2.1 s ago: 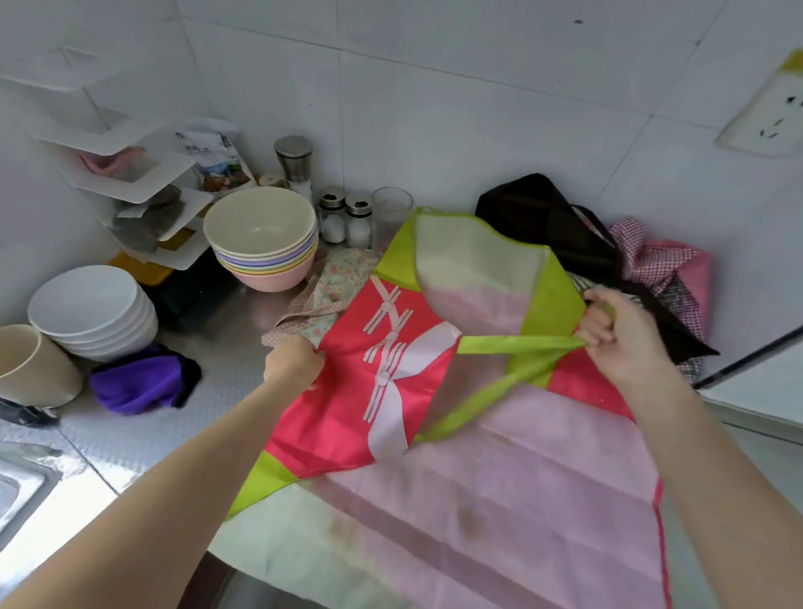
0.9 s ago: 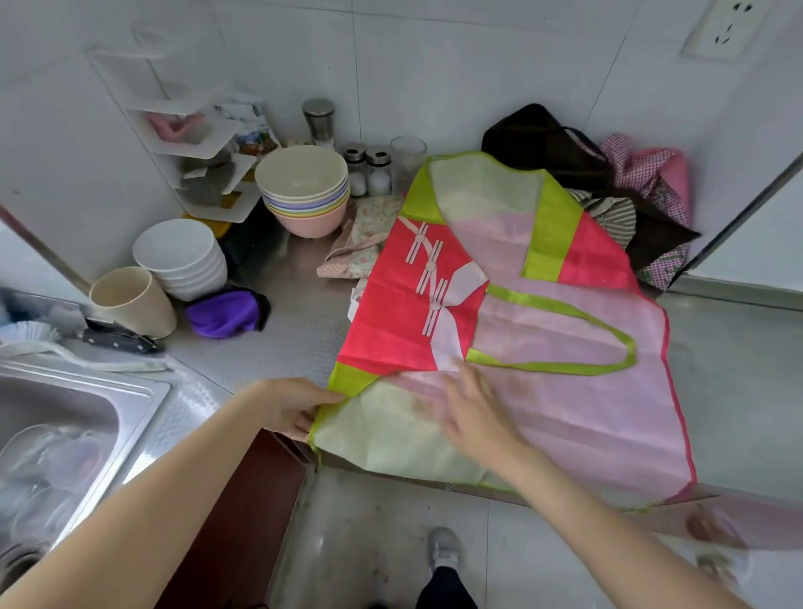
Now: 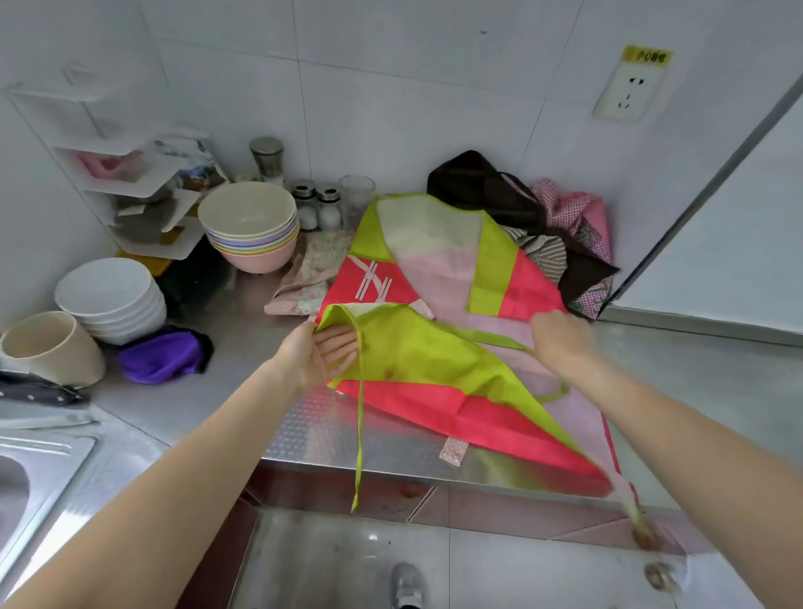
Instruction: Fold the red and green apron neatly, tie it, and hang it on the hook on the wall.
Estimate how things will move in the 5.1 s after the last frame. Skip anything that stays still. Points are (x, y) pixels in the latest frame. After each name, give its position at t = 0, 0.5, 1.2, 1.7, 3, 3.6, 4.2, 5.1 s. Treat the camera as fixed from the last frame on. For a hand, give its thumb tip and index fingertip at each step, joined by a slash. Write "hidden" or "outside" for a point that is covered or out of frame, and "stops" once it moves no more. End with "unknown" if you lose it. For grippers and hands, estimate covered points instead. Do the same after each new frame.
red and green apron: (470, 345) (454, 337) (487, 365) (476, 354) (484, 360) (488, 372) (481, 369) (500, 390)
left hand: (321, 322)/(355, 329) (305, 358)/(294, 346) (349, 406)/(341, 407) (345, 398)/(343, 397) (318, 344)/(333, 345) (382, 398)/(389, 372) (446, 294)/(466, 257) (413, 298)/(417, 299)
right hand: (543, 333)/(539, 327) (460, 409)/(457, 357) (385, 383)/(365, 355) (358, 353)/(372, 356) (369, 386)/(350, 360) (430, 378)/(431, 354) (498, 289)/(490, 291) (584, 334)/(571, 326)

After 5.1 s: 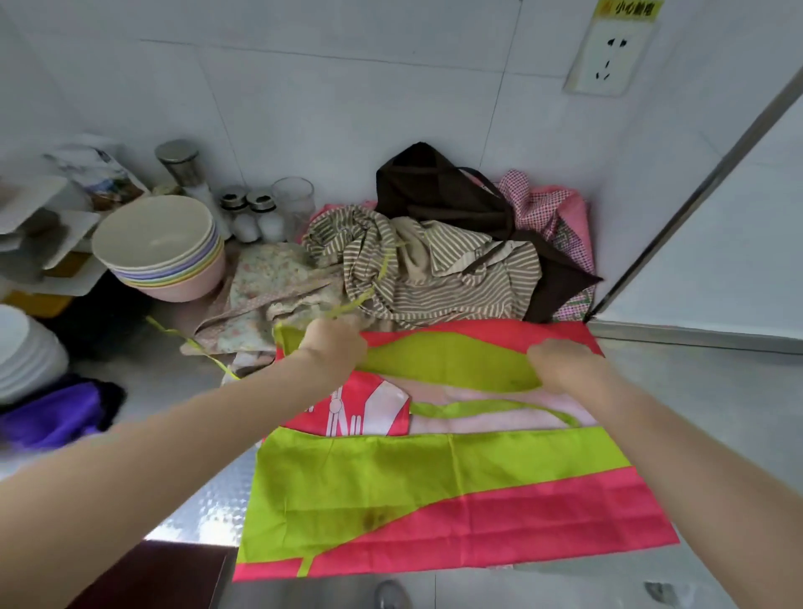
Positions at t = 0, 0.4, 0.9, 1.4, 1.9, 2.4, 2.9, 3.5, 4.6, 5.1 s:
red and green apron: (445, 446) (434, 443) (441, 442) (437, 440) (446, 383) (443, 412) (451, 422) (427, 428) (393, 395) (344, 377)
left hand: (337, 339)/(349, 335) (317, 397)/(327, 364) (242, 366)/(232, 353) (296, 339)/(318, 317) (304, 301)/(306, 277) (270, 462)/(286, 422) (267, 451)/(266, 443) (256, 443)/(267, 446) (239, 295)/(248, 305) (275, 275)/(278, 282)
right hand: (550, 370)/(537, 356) (486, 384)/(468, 367) (418, 414)/(393, 392) (403, 340)/(404, 334) (451, 302)/(446, 291) (465, 386)/(453, 381) (403, 463)/(396, 447) (281, 413)/(273, 416) (278, 270)/(286, 265) (322, 219)/(315, 211)

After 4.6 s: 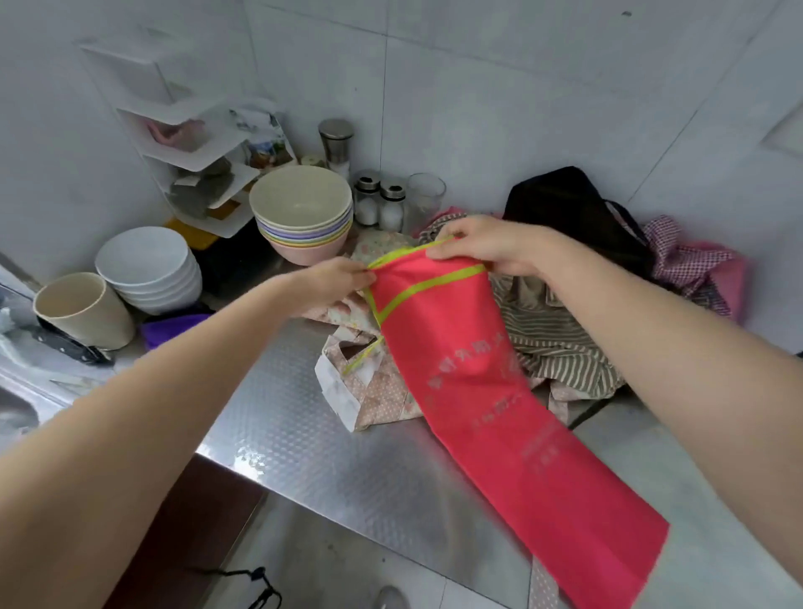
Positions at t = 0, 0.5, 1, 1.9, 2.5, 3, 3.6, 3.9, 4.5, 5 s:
red and green apron: (502, 414) (441, 378) (437, 377) (435, 359) (431, 358) (430, 373) (419, 377) (415, 381) (419, 387) (421, 384)
left hand: (376, 274)/(382, 286) (402, 263)/(398, 270) (397, 261)/(390, 255) (413, 273)/(413, 280) (389, 307)/(389, 320) (368, 401)/(358, 417) (350, 467)/(339, 482) (357, 484)/(342, 495) (363, 502)/(352, 515) (372, 505)/(353, 462)
right hand: (423, 260)/(432, 258) (464, 221)/(460, 212) (465, 263)/(482, 257) (477, 236)/(478, 235) (465, 312)/(487, 304) (462, 420)/(488, 423) (441, 486)/(475, 479) (441, 490)/(466, 487) (392, 584)/(390, 499) (403, 561)/(401, 489)

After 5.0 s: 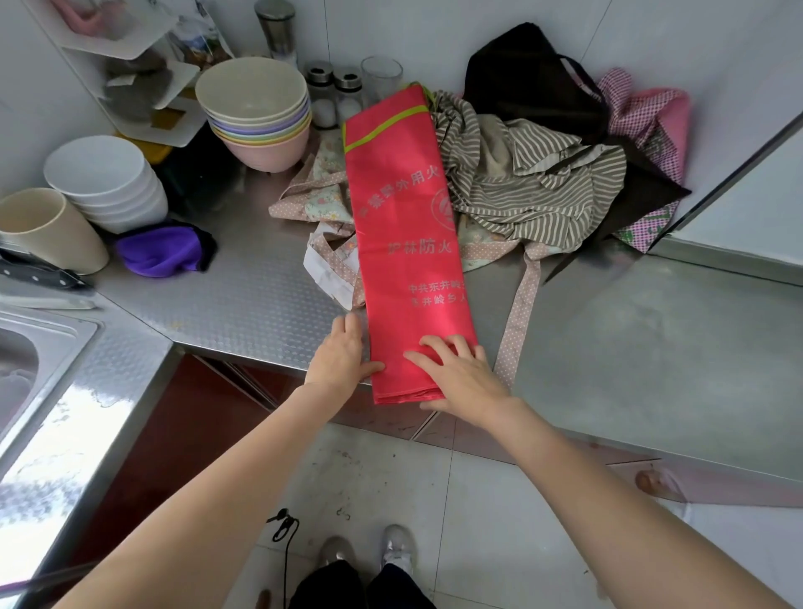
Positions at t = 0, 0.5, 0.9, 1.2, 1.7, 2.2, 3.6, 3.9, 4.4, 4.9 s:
left hand: (381, 363)/(357, 333) (362, 343)/(358, 354) (338, 323)/(344, 328) (338, 334)/(326, 362) (310, 320)/(313, 320) (395, 372)/(400, 323) (347, 311)/(342, 308) (360, 314)/(354, 315) (352, 316)/(345, 315) (341, 315)/(341, 292)
right hand: (416, 400)/(404, 347) (404, 333)/(429, 348) (432, 354)/(444, 352) (416, 324)/(441, 346) (418, 311)/(437, 328) (415, 308)/(424, 286) (455, 311)/(455, 331) (466, 312)/(457, 333) (459, 311)/(452, 334) (456, 318)/(467, 328)

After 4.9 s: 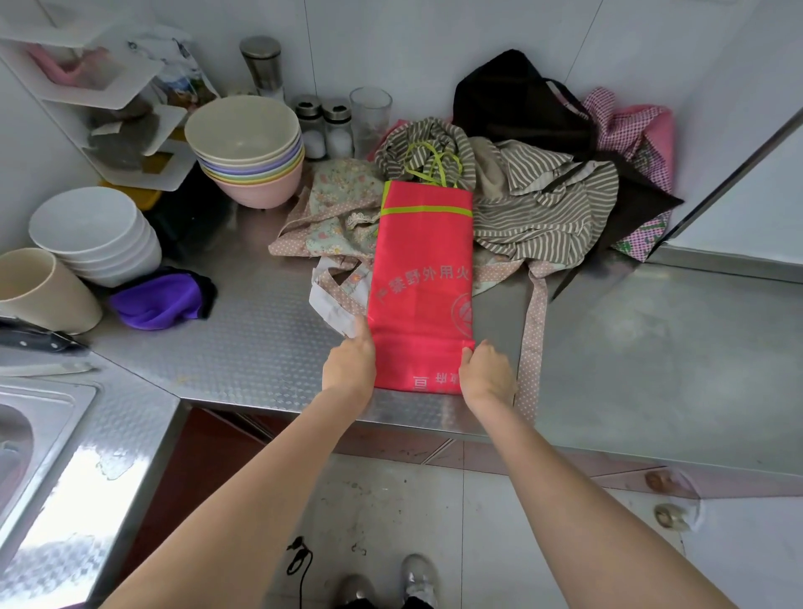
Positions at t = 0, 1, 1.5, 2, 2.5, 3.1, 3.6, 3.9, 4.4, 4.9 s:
red and green apron: (422, 289) (422, 272) (426, 264) (425, 262) (428, 267) (432, 262) (437, 297) (438, 307) (441, 299) (458, 344)
left hand: (355, 352)/(352, 328) (372, 360)/(374, 328) (371, 296)/(362, 294) (372, 287)/(365, 296) (371, 287)/(367, 284) (399, 314)/(396, 284) (383, 297)/(374, 298) (423, 345)/(409, 322) (408, 328)/(407, 295) (412, 319)/(395, 337)
right hand: (472, 345)/(483, 353) (446, 341)/(443, 328) (462, 288)/(466, 302) (476, 278)/(473, 308) (470, 286)/(476, 307) (449, 331)/(451, 297) (474, 302)/(485, 318) (474, 318)/(491, 321) (463, 341)/(452, 307) (478, 312)/(501, 341)

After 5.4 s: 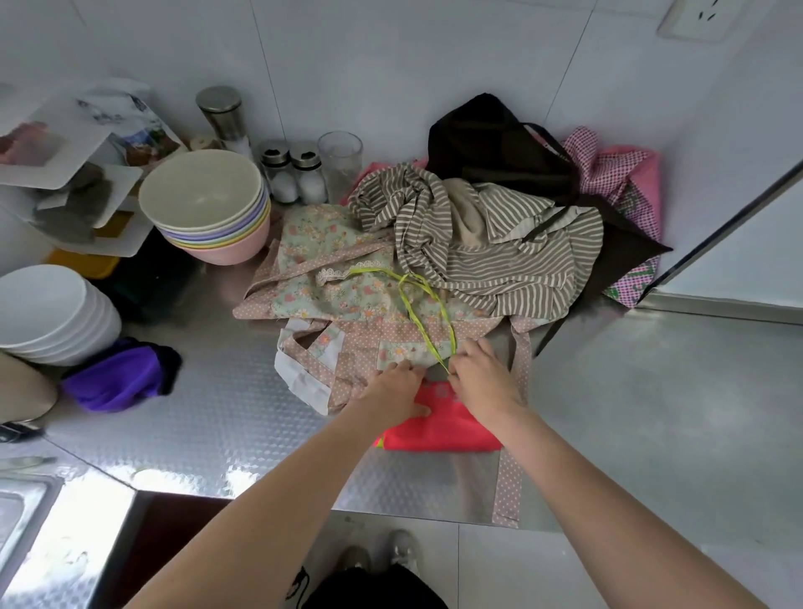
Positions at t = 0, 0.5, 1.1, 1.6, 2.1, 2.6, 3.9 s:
red and green apron: (439, 421) (437, 432) (438, 406) (413, 294) (455, 386) (431, 382) (422, 304)
left hand: (429, 409)/(421, 372) (431, 409)/(429, 380) (430, 381)/(425, 371) (402, 297)/(400, 297) (439, 369)/(452, 378) (431, 352)/(417, 353) (448, 325)/(446, 269)
right hand: (451, 371)/(454, 362) (454, 369)/(447, 370) (395, 264)/(387, 275) (473, 297)/(469, 300) (484, 343)/(469, 355) (467, 319)/(472, 297) (443, 291)/(432, 295)

